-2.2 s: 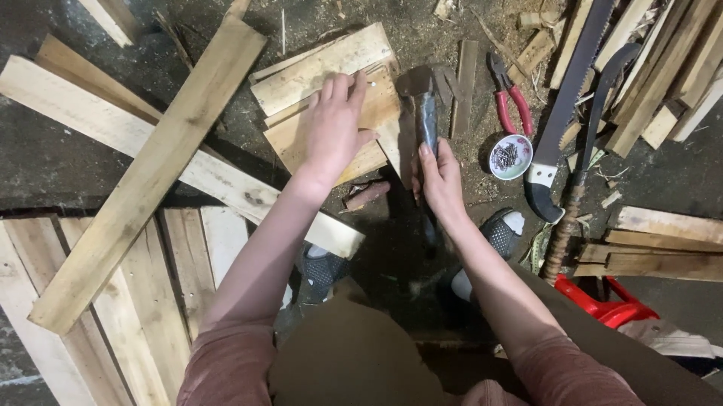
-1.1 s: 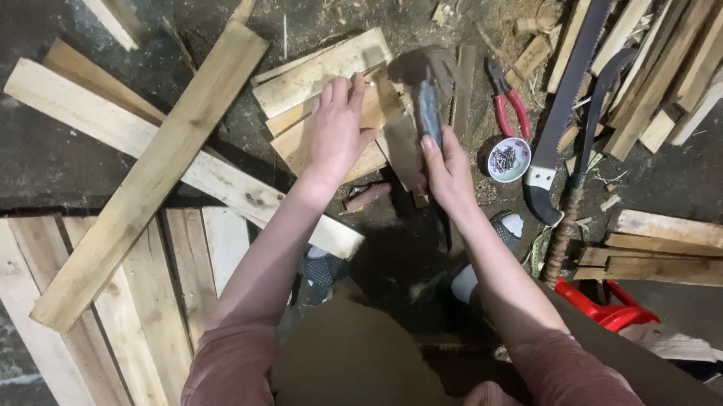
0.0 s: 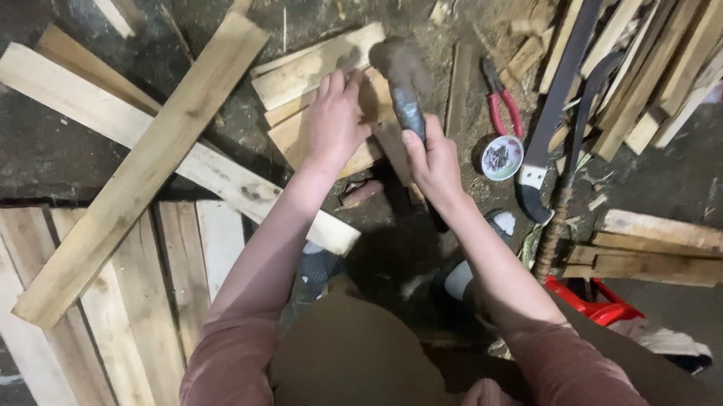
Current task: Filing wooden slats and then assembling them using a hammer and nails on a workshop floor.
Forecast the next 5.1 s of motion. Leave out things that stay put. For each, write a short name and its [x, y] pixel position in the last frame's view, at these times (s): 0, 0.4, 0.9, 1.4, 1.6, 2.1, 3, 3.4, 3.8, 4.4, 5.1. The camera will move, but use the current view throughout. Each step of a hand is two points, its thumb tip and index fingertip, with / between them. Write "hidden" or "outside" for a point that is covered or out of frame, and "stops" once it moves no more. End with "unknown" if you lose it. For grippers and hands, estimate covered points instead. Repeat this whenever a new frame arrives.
claw hammer with dark handle: [415, 124] [405, 133] [427, 139] [417, 138] [407, 143] [415, 154] [411, 163] [445, 129] [439, 123] [434, 132] [416, 121]
left hand: [370, 127]/[355, 70] [373, 128]/[361, 72] [382, 132]/[359, 73] [388, 131]/[359, 76] [371, 129]/[360, 75] [346, 113]/[359, 78] [357, 113]/[360, 76] [377, 131]/[362, 76] stops
right hand: [407, 134]/[408, 124] [403, 142]/[406, 137] [411, 158]/[418, 153] [411, 158]/[410, 144] [407, 158]/[415, 143] [417, 159]/[433, 150] [414, 172]/[430, 150] [443, 128]/[438, 147] [440, 128]/[431, 134] [430, 149]/[426, 150] [412, 132]/[408, 125]

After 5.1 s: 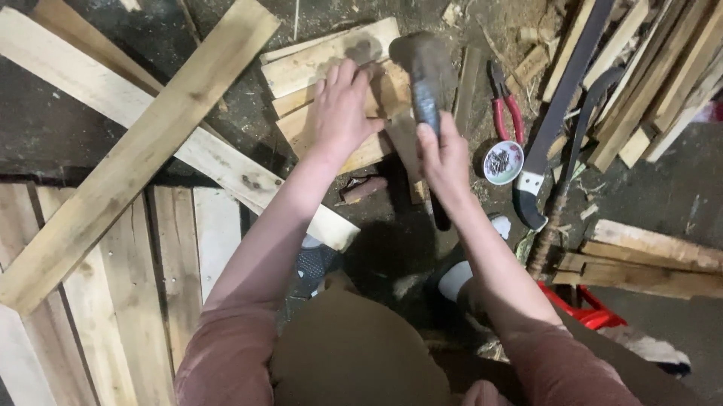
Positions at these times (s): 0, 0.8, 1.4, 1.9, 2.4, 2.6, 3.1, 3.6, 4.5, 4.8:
claw hammer with dark handle: [427, 115] [417, 114] [465, 108] [469, 117] [455, 106] [479, 111] [417, 138] [424, 126] [453, 130] [434, 128]
short tan wooden slat: [342, 113] [339, 112] [344, 111] [341, 104] [333, 113] [329, 114] [337, 128] [336, 122] [345, 122] [347, 126]
left hand: [385, 126]/[364, 71] [378, 123]/[360, 71] [382, 127]/[370, 70] [374, 124]/[352, 57] [327, 91]/[356, 77] [375, 125]/[351, 70] [357, 149]/[343, 86] [366, 137]/[334, 100] [370, 146]/[354, 86] [373, 151]/[358, 92]
right hand: [422, 126]/[418, 119] [410, 121]/[411, 120] [460, 127]/[455, 125] [459, 113]/[462, 121] [449, 105]/[461, 90] [463, 109]/[474, 96] [413, 157]/[412, 139] [412, 143]/[419, 118] [447, 136]/[447, 130] [430, 133]/[428, 122]

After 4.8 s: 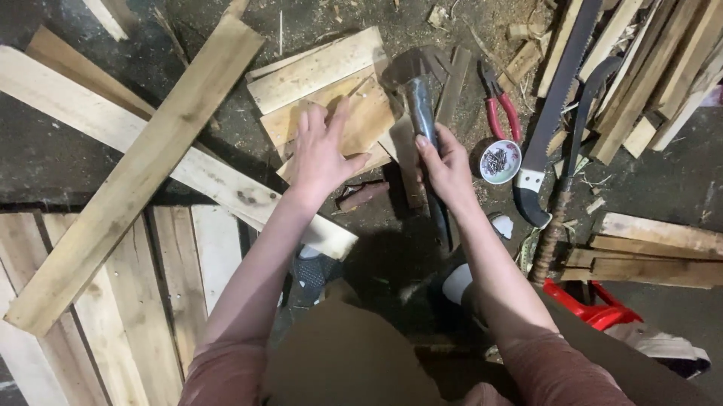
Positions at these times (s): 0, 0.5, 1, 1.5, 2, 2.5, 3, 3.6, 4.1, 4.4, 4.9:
claw hammer with dark handle: [426, 133] [426, 130] [424, 133] [434, 132] [426, 134] [428, 141] [445, 140] [457, 159] [466, 113] [445, 112] [429, 119]
short tan wooden slat: [339, 135] [340, 133] [339, 132] [342, 131] [340, 131] [341, 130] [343, 126] [342, 127] [340, 136] [347, 145] [356, 149]
short wide pale wooden slat: [401, 138] [401, 138] [401, 138] [401, 138] [401, 138] [401, 138] [401, 138] [401, 138] [401, 138] [406, 157] [403, 149]
left hand: [366, 159]/[347, 101] [369, 159]/[349, 97] [368, 154]/[350, 95] [369, 154]/[353, 96] [367, 153]/[352, 93] [369, 154]/[351, 92] [370, 154]/[352, 97] [367, 148]/[351, 87] [359, 157]/[353, 96] [363, 158]/[381, 130] [361, 158]/[345, 121]
right hand: [422, 138]/[421, 127] [423, 130]/[416, 128] [420, 137]/[417, 127] [432, 136]/[426, 131] [423, 141]/[422, 127] [425, 156]/[421, 139] [439, 159]/[436, 143] [436, 170]/[427, 183] [458, 109]/[464, 98] [439, 118]/[455, 100] [390, 176]/[383, 131]

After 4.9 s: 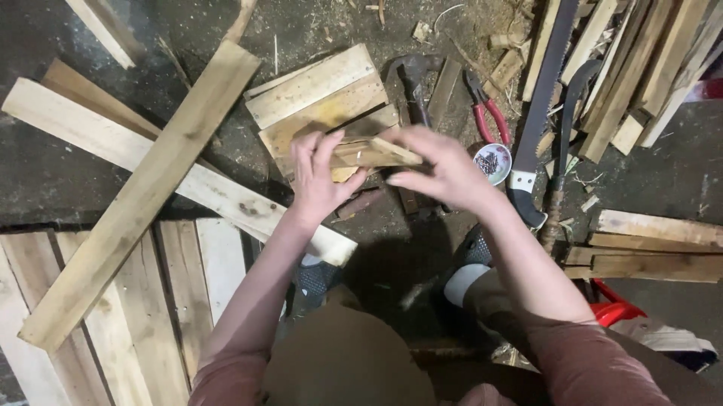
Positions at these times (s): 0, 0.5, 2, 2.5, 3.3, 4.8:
short tan wooden slat: [356, 156] [348, 160] [360, 170] [363, 163] [336, 145] [291, 144]
short wide pale wooden slat: [396, 150] [426, 148] [424, 165] [424, 155] [405, 122] [348, 116]
hand saw with black handle: [539, 111] [539, 111] [539, 111] [539, 111] [539, 111] [519, 134]
left hand: [361, 165]/[345, 131] [362, 175]/[376, 166] [330, 211]/[318, 188] [338, 208]/[330, 186] [313, 202]/[312, 183] [281, 186]/[256, 172]
right hand: [389, 179]/[380, 137] [430, 151]/[404, 146] [445, 173]/[435, 159] [451, 161]/[444, 151] [525, 108]/[513, 116] [508, 171]/[522, 168]

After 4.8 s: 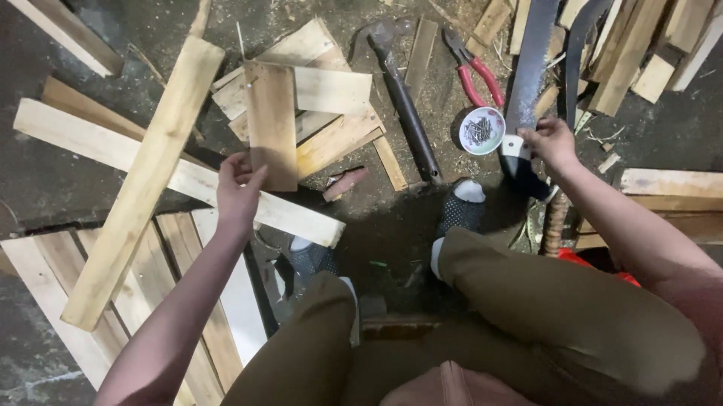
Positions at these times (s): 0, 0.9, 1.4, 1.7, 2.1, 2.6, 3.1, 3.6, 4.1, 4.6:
short tan wooden slat: [272, 126] [271, 131] [273, 132] [280, 130] [284, 129] [285, 99] [283, 94] [284, 103] stops
short wide pale wooden slat: [320, 90] [314, 92] [315, 93] [326, 93] [329, 83] [317, 33] [315, 35] [314, 39] [312, 36] [303, 36]
short narrow pale wooden slat: [574, 11] [574, 11] outside outside outside [280, 184] [251, 190] [241, 199] [245, 204] [220, 205]
hand saw with black handle: [524, 85] [570, 69] [576, 61] stops
left hand: [266, 168]/[243, 157] [273, 173]/[248, 159] [266, 177]/[252, 165] [270, 173]/[262, 167] [272, 174]/[268, 169] [278, 150]/[278, 139] [294, 163]/[283, 148] [286, 162]/[285, 152] [288, 161]/[288, 152] [296, 165]/[296, 157]
right hand: [522, 129]/[541, 124] [571, 90]/[600, 88] outside [578, 0]/outside outside [404, 125]/[389, 126] [390, 116]/[385, 104] [407, 124]/[401, 116] [427, 113]/[420, 107] [398, 115]/[393, 111]

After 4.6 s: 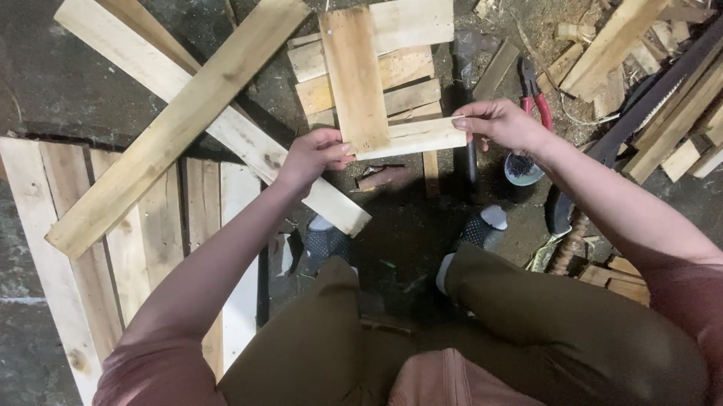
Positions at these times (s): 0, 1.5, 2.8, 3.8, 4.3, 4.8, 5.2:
short narrow pale wooden slat: [409, 139] [398, 129] [392, 131] [393, 131] [397, 132] [399, 132] [410, 122]
left hand: [349, 145]/[346, 139] [346, 143]/[342, 122] [349, 153]/[343, 122] [347, 153]/[341, 127] [358, 154]/[355, 119] stops
right hand: [459, 125]/[454, 121] [442, 104]/[446, 91] [386, 108]/[381, 102] [383, 110]/[380, 107] [383, 106]/[388, 106] [384, 107]/[384, 104] [517, 71]/[512, 57]

